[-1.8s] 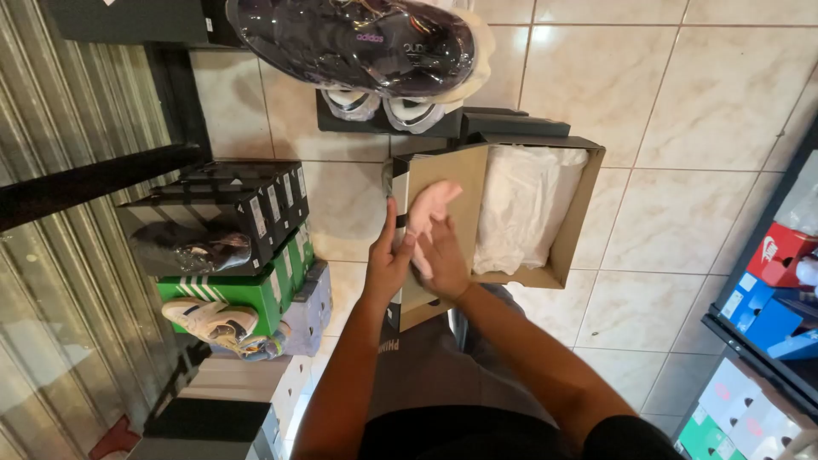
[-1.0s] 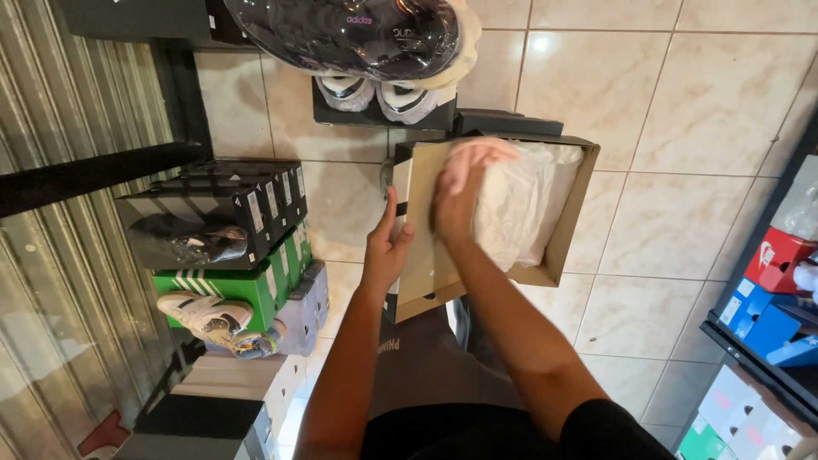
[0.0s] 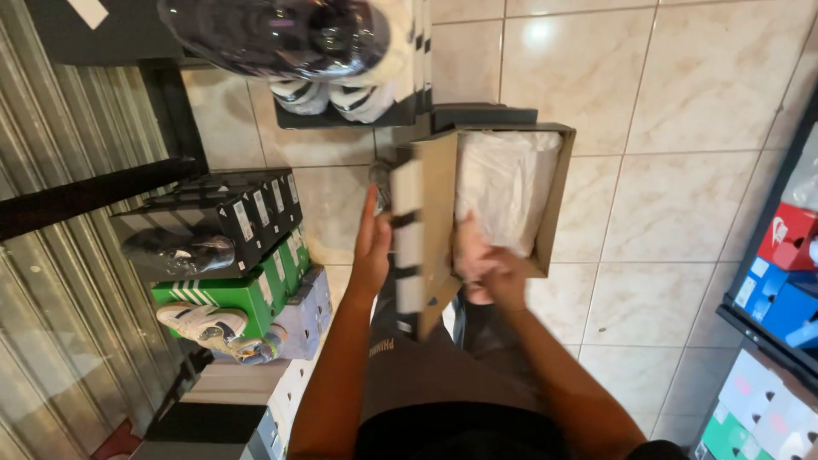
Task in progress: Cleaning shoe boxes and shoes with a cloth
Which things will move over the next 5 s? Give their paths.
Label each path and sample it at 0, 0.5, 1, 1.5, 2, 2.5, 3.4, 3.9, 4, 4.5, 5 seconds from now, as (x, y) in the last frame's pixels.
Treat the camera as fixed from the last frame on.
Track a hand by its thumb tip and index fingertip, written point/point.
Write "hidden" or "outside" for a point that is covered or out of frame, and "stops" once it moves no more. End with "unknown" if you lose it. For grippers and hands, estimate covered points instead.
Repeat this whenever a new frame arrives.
pink cloth: (473, 256) (547, 335) (542, 295) (580, 313) (480, 329) (377, 286) (512, 299) (550, 280) (552, 292) (546, 298) (537, 281)
black shoe box with white stripes: (483, 211) (502, 204) (511, 210) (490, 245) (339, 281) (255, 244) (428, 227) (481, 205) stops
left hand: (383, 223)/(372, 188) (514, 157)/(510, 122) (487, 168)/(466, 149) (429, 236)/(410, 209) (262, 318)/(249, 281) (148, 267)/(153, 242) (349, 223)/(344, 200) (408, 204)/(399, 186) (398, 222)/(389, 199) (397, 228)/(385, 208) (432, 185)/(412, 171)
right hand: (494, 269)/(484, 266) (536, 302)/(529, 289) (553, 256)/(537, 278) (558, 272)/(553, 247) (432, 299)/(437, 239) (338, 250)/(349, 216) (484, 266)/(496, 238) (541, 238)/(565, 216) (548, 264)/(568, 239) (555, 272)/(574, 248) (524, 243)/(536, 224)

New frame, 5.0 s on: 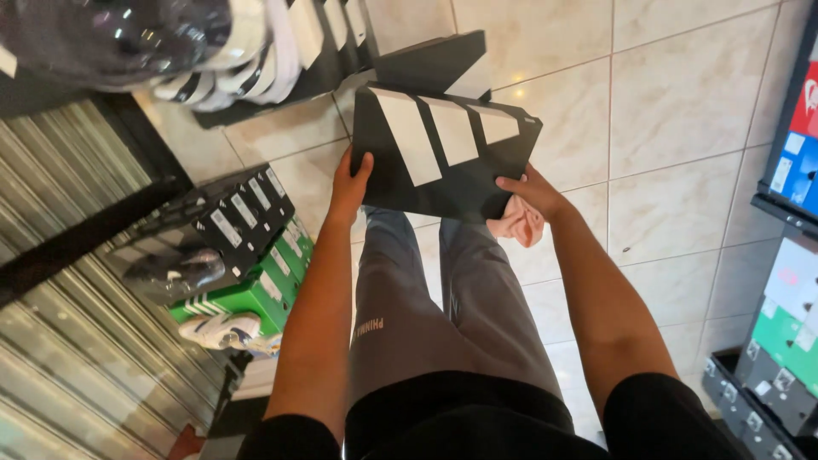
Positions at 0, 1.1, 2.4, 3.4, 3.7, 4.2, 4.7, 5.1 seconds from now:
pink cloth: (518, 221) (537, 188) (428, 141) (402, 68) (461, 51) (451, 139) (440, 140) (472, 54)
black shoe box with white stripes: (442, 153) (564, 129) (553, 102) stops
left hand: (377, 147)/(358, 137) (555, 87)/(564, 63) (405, 148)/(384, 118) (409, 141)/(389, 118) (407, 145)/(394, 131) (404, 141)/(400, 128) stops
right hand: (492, 185)/(507, 160) (561, 169)/(558, 168) (423, 180)/(412, 153) (368, 48)/(386, 51) (447, 19)/(452, 20) (432, 178)/(424, 148) (416, 169)/(410, 140) (477, 6)/(476, 5)

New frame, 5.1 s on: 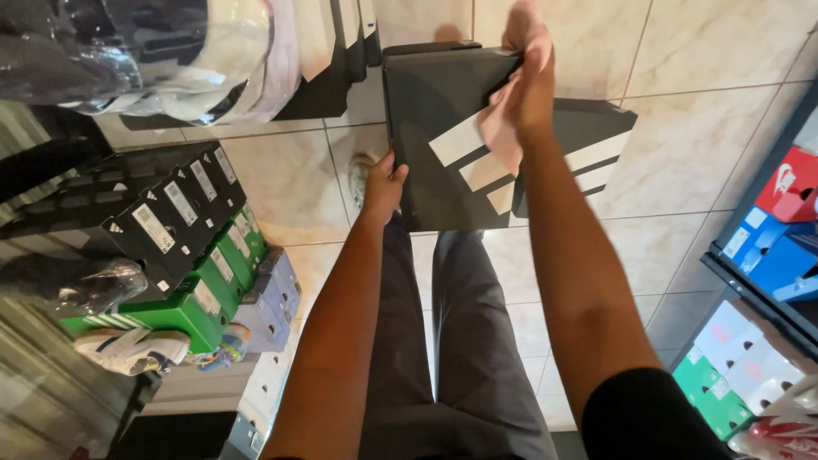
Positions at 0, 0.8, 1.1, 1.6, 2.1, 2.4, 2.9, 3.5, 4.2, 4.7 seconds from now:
pink cloth: (511, 96) (403, 224) (424, 252) (384, 203) (404, 171) (424, 239) (394, 295) (353, 276) (352, 234) (340, 176)
black shoe box with white stripes: (454, 141) (454, 141) (454, 141) (451, 151) (463, 136) (463, 146) (445, 165) (421, 173) (414, 169) (409, 171)
left hand: (405, 167)/(402, 146) (407, 157)/(393, 137) (416, 204)/(410, 183) (374, 195)/(374, 184) (383, 161)/(381, 117) (413, 204)/(414, 205) (379, 282)/(379, 263) (358, 279)/(352, 278) (323, 210)/(299, 179) (328, 217)/(286, 185)
right hand: (539, 46)/(526, 35) (418, 220)/(416, 212) (423, 238)/(415, 238) (462, 182)/(521, 135) (454, 175)/(522, 126) (468, 179)/(526, 130) (398, 309)/(403, 281) (373, 298)/(371, 272) (348, 252)/(349, 211) (346, 185)/(354, 158)

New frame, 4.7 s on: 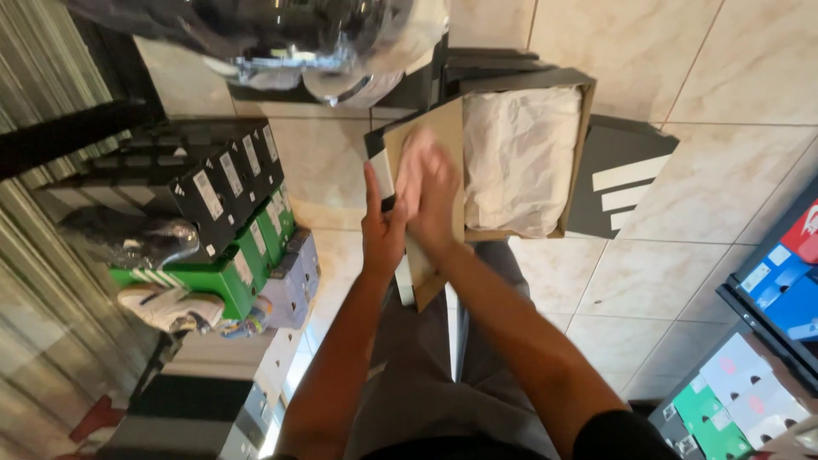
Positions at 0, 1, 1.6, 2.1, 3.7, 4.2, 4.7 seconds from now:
pink cloth: (415, 166) (441, 147) (503, 257) (551, 276) (503, 361) (284, 228) (286, 8)
black shoe box with white stripes: (486, 169) (491, 171) (527, 175) (547, 160) (309, 383) outside outside
left hand: (398, 204)/(364, 169) (411, 212)/(380, 178) (471, 221)/(443, 174) (525, 112)/(518, 84) (222, 401)/(213, 342) outside outside
right hand: (420, 175)/(429, 151) (436, 140)/(441, 152) (515, 235)/(513, 247) (561, 317)/(554, 301) (470, 321)/(485, 380) (255, 192)/(258, 235) outside

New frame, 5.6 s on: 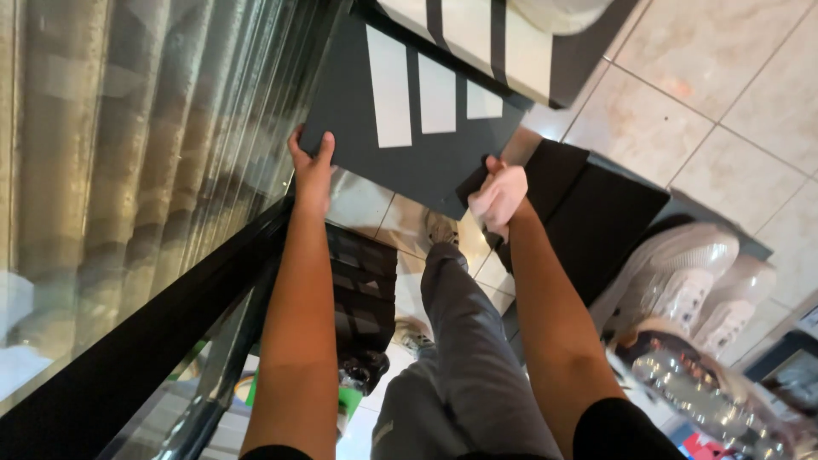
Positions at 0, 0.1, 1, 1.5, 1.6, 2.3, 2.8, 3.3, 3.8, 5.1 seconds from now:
pink cloth: (500, 197) (496, 200) (503, 454) (559, 367) (556, 361) (572, 311) (553, 293) (580, 323) (579, 337) (534, 374)
black shoe box with white stripes: (412, 112) (408, 116) (430, 230) hidden hidden hidden hidden hidden hidden hidden
left hand: (332, 131)/(301, 127) (328, 143)/(294, 139) (488, 445)/(488, 430) (542, 340)/(541, 322) (545, 331)/(546, 314) stops
right hand: (479, 173)/(494, 180) (495, 175)/(507, 160) (521, 438)/(520, 429) (555, 370)/(577, 363) (548, 361)/(564, 352) (565, 310)/(578, 302) (554, 283)/(558, 278) (566, 324)/(580, 317) (564, 338)/(580, 334) (548, 384)/(534, 368)

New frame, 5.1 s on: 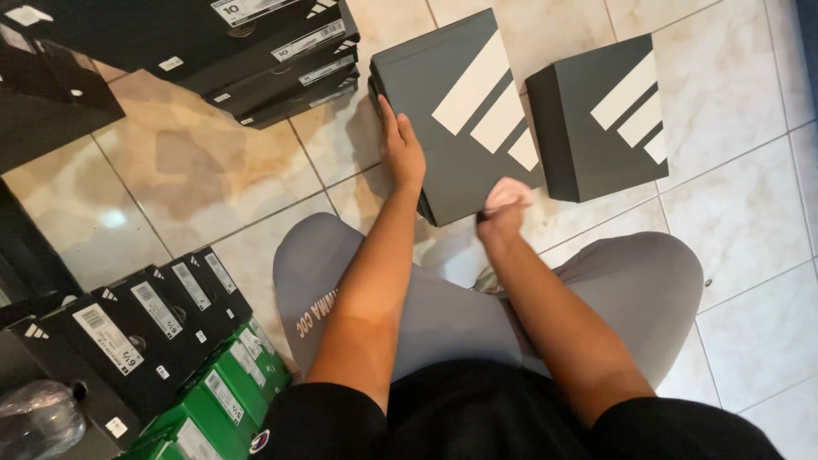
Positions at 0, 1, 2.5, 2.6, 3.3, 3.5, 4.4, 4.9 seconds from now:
pink cloth: (507, 195) (399, 140) (403, 183) (407, 187) (414, 143) (415, 158) (356, 206) (366, 197)
black shoe box with white stripes: (454, 118) (454, 118) (454, 118) (454, 118) (465, 108) (456, 123) (415, 126) (422, 140)
left hand: (404, 115)/(383, 95) (405, 146)/(376, 131) (389, 171)/(390, 167) (398, 156)/(406, 163) (405, 143)/(393, 126) (416, 175)/(381, 132) (318, 158)/(272, 126) (304, 166)/(274, 140)
right hand: (528, 182)/(506, 191) (487, 122)/(524, 83) (485, 122)/(522, 85) (495, 111)/(526, 88) (527, 98)/(530, 77) (429, 261)/(414, 148) (344, 229)/(346, 195) (360, 205)/(358, 188)

